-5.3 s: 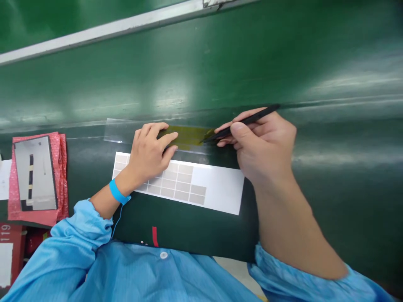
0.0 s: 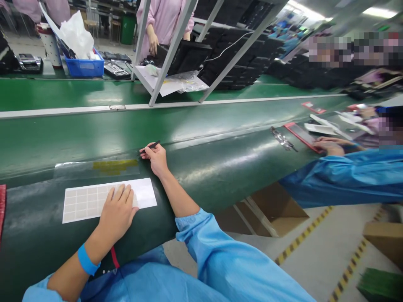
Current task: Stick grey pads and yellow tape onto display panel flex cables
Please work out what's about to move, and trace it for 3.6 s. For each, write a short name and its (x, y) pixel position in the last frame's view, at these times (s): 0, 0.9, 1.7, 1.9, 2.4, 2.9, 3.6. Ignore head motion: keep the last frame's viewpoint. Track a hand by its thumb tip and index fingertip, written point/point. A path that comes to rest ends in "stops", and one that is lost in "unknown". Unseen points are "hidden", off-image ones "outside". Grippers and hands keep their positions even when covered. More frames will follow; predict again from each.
black tweezers: (149, 148) (149, 150) (147, 179) (147, 176) (140, 160) stops
left hand: (135, 205)/(134, 192) (132, 199)/(132, 192) (136, 207)/(133, 196) (137, 208)/(133, 198) (125, 179)/(123, 173) stops
right hand: (144, 147)/(149, 147) (145, 144)/(148, 147) (141, 181)/(144, 178) (142, 176)/(146, 174) (134, 160)/(139, 160) stops

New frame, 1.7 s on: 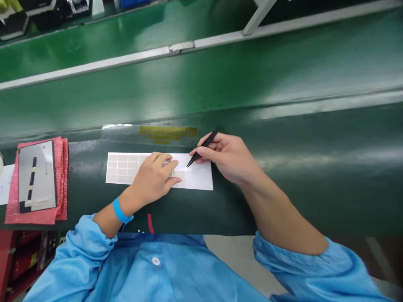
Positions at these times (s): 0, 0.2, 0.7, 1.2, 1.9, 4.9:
black tweezers: (202, 148) (204, 144) (197, 121) (201, 121) (201, 121) hidden
left hand: (178, 179)/(176, 166) (179, 180)/(176, 168) (169, 145)/(168, 138) stops
right hand: (193, 150)/(197, 147) (196, 144)/(202, 142) (188, 120)/(196, 122) (187, 125)/(196, 124) (187, 124)/(197, 123) unknown

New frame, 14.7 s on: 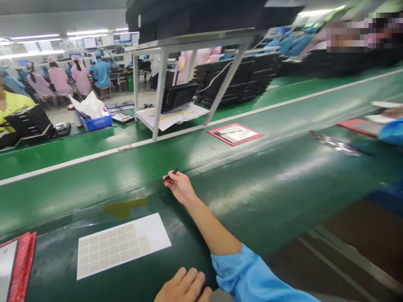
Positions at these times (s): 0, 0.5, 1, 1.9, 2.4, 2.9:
black tweezers: (171, 176) (212, 163) (241, 170) (250, 169) (242, 179) (233, 188)
display panel on red bubble wrap: (236, 134) (236, 134) (236, 134) (232, 140) (229, 144) (191, 209)
small yellow tape piece: hidden (196, 166) (219, 178) (232, 170) (227, 181) (222, 191)
left hand: (208, 301)/(210, 289) (193, 161)/(185, 164) (209, 127)/(207, 129) unknown
right hand: (167, 170)/(170, 175) (213, 156)/(214, 162) (247, 162)/(245, 169) (255, 163)/(249, 170) unknown

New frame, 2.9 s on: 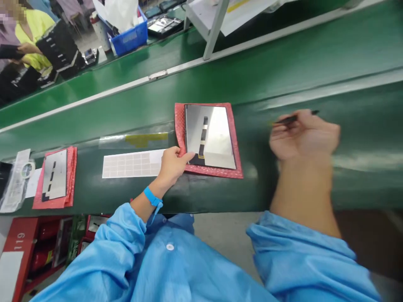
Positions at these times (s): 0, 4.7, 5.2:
display panel on red bubble wrap: (208, 138) (227, 140) (227, 140)
small yellow tape piece: (271, 124) (222, 168) (221, 170)
left hand: (195, 153)/(185, 159) (200, 173)/(219, 163) (207, 173)/(219, 165)

